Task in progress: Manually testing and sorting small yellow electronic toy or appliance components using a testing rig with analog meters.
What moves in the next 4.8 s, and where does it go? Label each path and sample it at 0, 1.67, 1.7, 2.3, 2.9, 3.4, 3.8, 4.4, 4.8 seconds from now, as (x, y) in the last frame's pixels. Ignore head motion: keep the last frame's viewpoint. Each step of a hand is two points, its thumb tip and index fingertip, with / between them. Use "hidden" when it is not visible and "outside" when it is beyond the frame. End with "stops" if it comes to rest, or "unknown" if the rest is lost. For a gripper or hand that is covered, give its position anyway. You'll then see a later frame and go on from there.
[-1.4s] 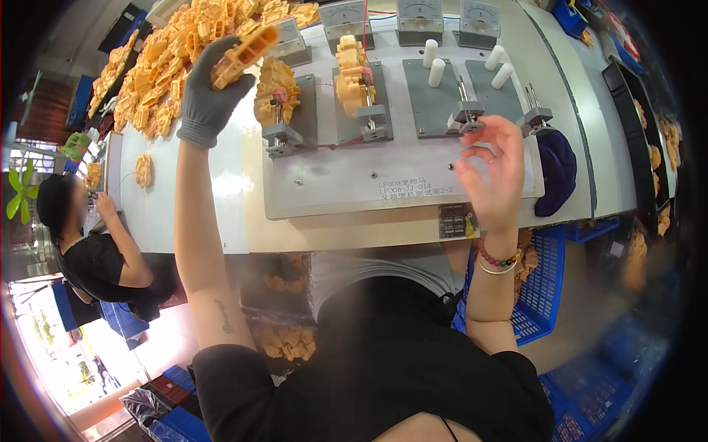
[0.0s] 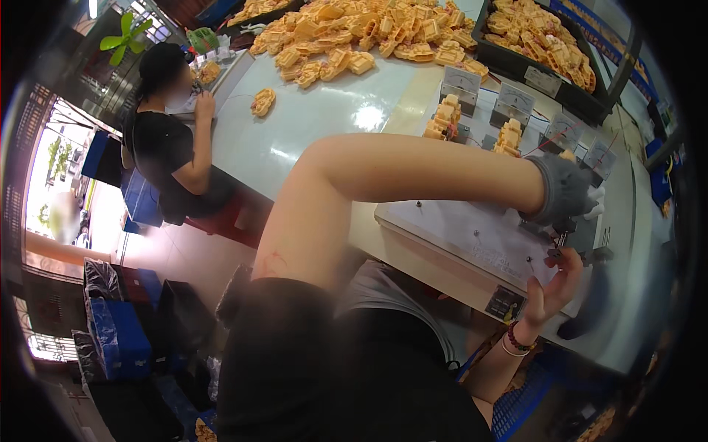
yellow plastic toy gearbox: hidden (351, 111) (353, 112) (421, 160) (599, 170) (600, 225) (600, 219) (598, 211) (598, 211)
metal spring-loaded test probe: hidden (602, 256) (602, 256) (597, 271) (598, 261) (599, 266) (599, 264) (599, 266) (603, 250)
left hand: (559, 210)/(574, 209) (314, 92)/(357, 97) (316, 92)/(362, 99) (424, 173)/(421, 129) (597, 146)/(610, 157) (590, 238)/(622, 236) (593, 238)/(614, 236) (575, 199)/(566, 184) (507, 165)/(512, 133)
right hand: (534, 282)/(563, 248) (590, 274)/(612, 263) (588, 276)/(611, 266) (573, 287)/(592, 278) (570, 271)/(585, 265) (568, 272)/(588, 265) (575, 272)/(591, 265) (572, 271)/(592, 263) (579, 282)/(587, 282)

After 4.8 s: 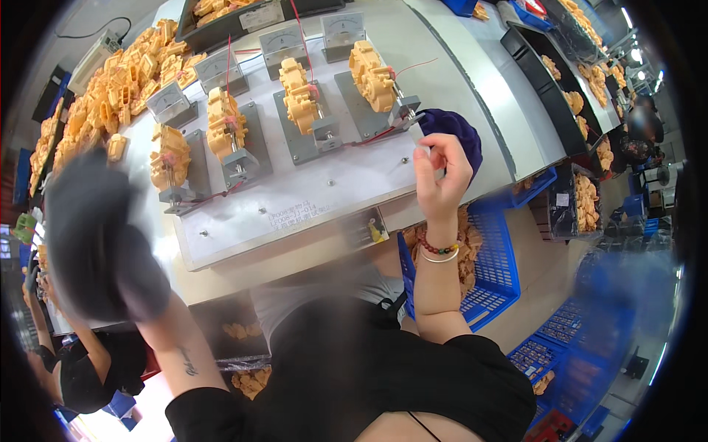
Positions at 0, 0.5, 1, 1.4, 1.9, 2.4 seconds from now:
left hand: (124, 215)/(120, 176) (204, 234)/(199, 238) (212, 236)/(209, 243) (281, 211)/(272, 214) (281, 211)/(272, 219) (261, 209)/(252, 217)
right hand: (417, 150)/(426, 144) (412, 167)/(417, 168) (401, 171)/(407, 167) (336, 189)/(344, 187) (343, 191)/(349, 188) (330, 190)/(337, 187)

